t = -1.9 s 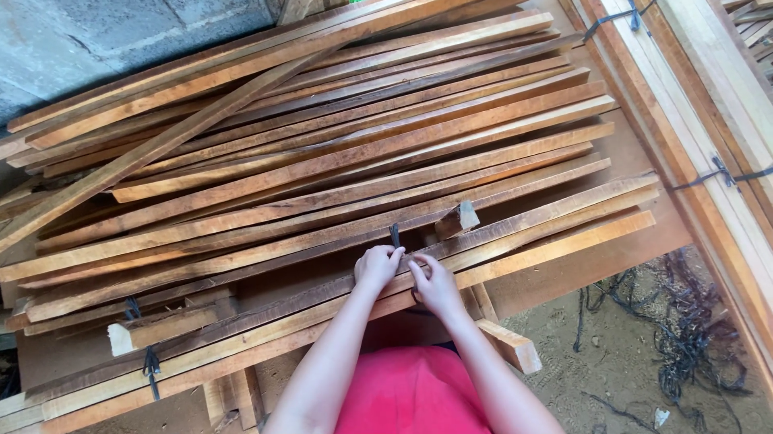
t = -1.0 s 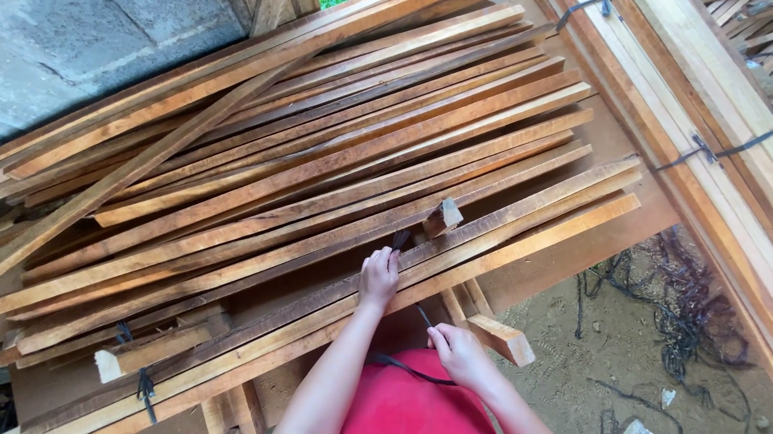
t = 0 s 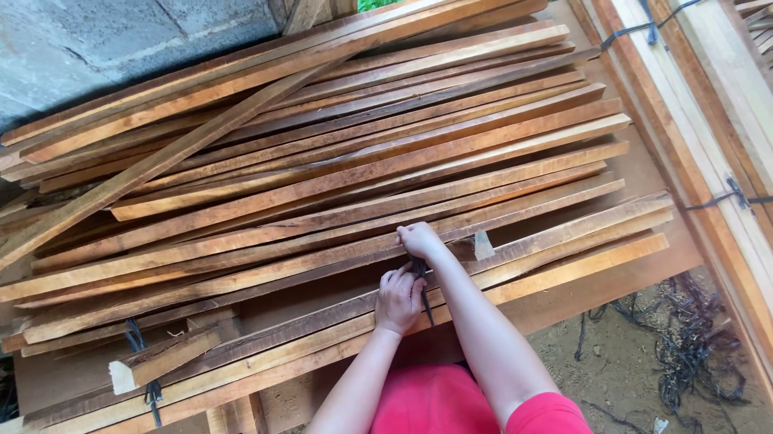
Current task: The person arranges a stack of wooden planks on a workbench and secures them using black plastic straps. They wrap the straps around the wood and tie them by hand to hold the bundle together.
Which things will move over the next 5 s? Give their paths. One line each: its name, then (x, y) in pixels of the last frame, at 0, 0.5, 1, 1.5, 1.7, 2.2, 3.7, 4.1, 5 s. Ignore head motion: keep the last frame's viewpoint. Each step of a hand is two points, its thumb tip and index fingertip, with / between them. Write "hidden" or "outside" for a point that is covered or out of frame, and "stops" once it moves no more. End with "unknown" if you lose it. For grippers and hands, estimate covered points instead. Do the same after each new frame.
black plastic strap: (419, 272) (414, 268) (398, 253) (399, 255) (403, 249) (400, 263) (403, 251) (400, 247) (396, 252)
left hand: (424, 278)/(420, 287) (410, 269)/(416, 281) (405, 258)/(410, 267) (403, 250)/(402, 245) (417, 254)/(415, 263) (414, 268)/(416, 269) (403, 252)/(407, 266) (404, 250)/(404, 263) (394, 248)/(403, 264)
right hand: (400, 228)/(396, 244) (460, 236)/(416, 233) (415, 275)/(410, 265) (414, 265)/(414, 277) (420, 267)/(415, 276) (418, 269)/(424, 267) (421, 304)/(423, 312) (419, 298)/(425, 311) (417, 296)/(418, 307)

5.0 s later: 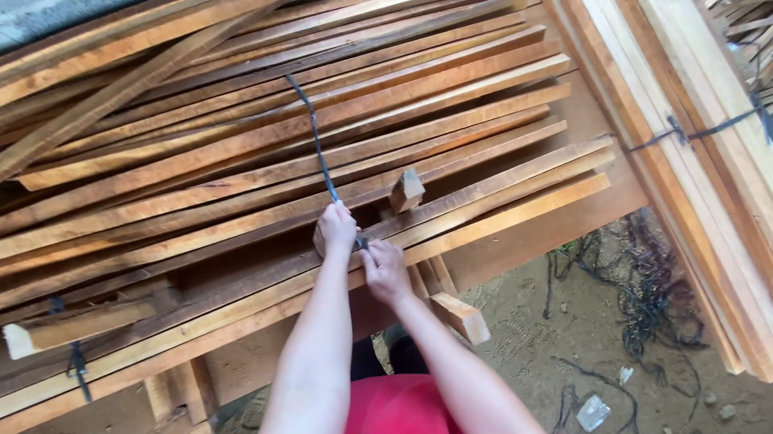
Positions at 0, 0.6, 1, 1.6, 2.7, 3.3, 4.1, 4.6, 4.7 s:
black plastic strap: (338, 205) (345, 196) (347, 200) (359, 217) (351, 209) (358, 217) (366, 207) (356, 205) (356, 203)
left hand: (338, 202)/(349, 218) (345, 200)/(348, 210) (350, 200)/(359, 215) (361, 230)/(362, 229) (354, 223)/(358, 229) (368, 229)/(367, 230) (367, 203)/(371, 214) (357, 202)/(366, 211) (360, 202)/(367, 211)

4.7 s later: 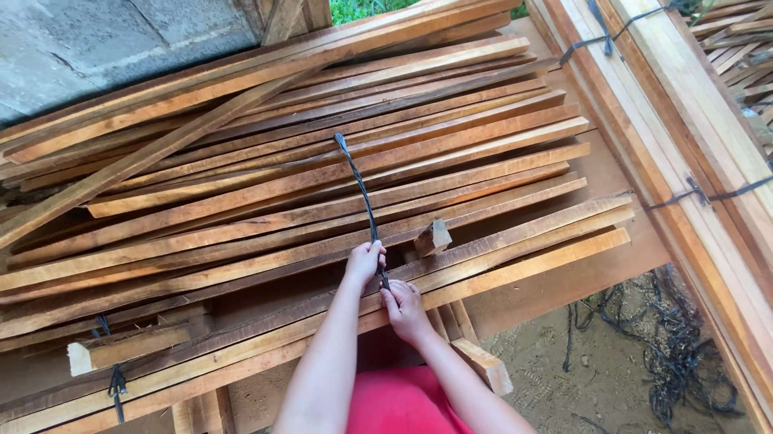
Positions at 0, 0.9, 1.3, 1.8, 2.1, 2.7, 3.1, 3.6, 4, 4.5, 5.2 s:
right hand: (381, 288)/(386, 306) (381, 290)/(384, 307) (382, 289)/(384, 305) (381, 290)/(382, 305) (383, 285)/(379, 298) (383, 293)/(379, 299) (383, 284)/(379, 294) (385, 240)/(381, 261) (387, 232)/(380, 249) (381, 279)/(382, 262) (380, 271)/(377, 271)

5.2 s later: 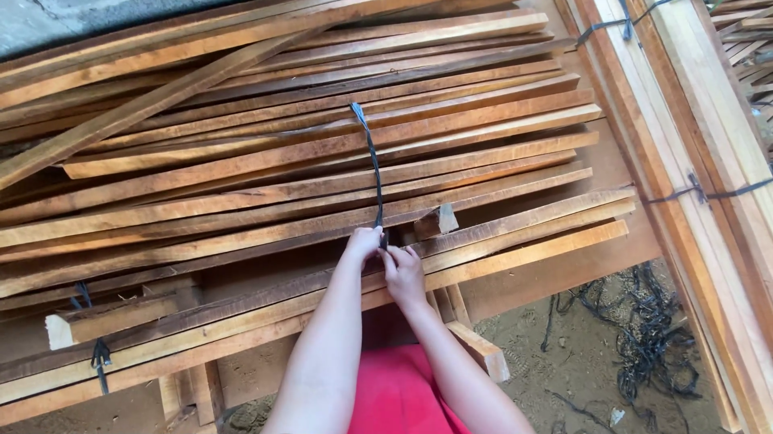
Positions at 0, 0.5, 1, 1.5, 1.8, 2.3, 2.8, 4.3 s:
black plastic strap: (380, 229) (371, 233) (381, 229) (389, 233) (393, 230) (400, 234) (394, 239) (387, 252)
left hand: (381, 227)/(386, 239) (371, 230)/(370, 242) (379, 242)/(384, 236) (384, 241)/(382, 238) (383, 243)/(381, 241) (385, 244)/(384, 241) (385, 240)/(384, 237) (377, 229)/(383, 235)
right hand: (378, 253)/(376, 252) (381, 236)/(383, 238) (381, 235)/(376, 239) (381, 238)/(387, 237) (385, 248)/(382, 235) (390, 245)/(387, 245) (379, 251)/(387, 260) (388, 269)/(396, 279)

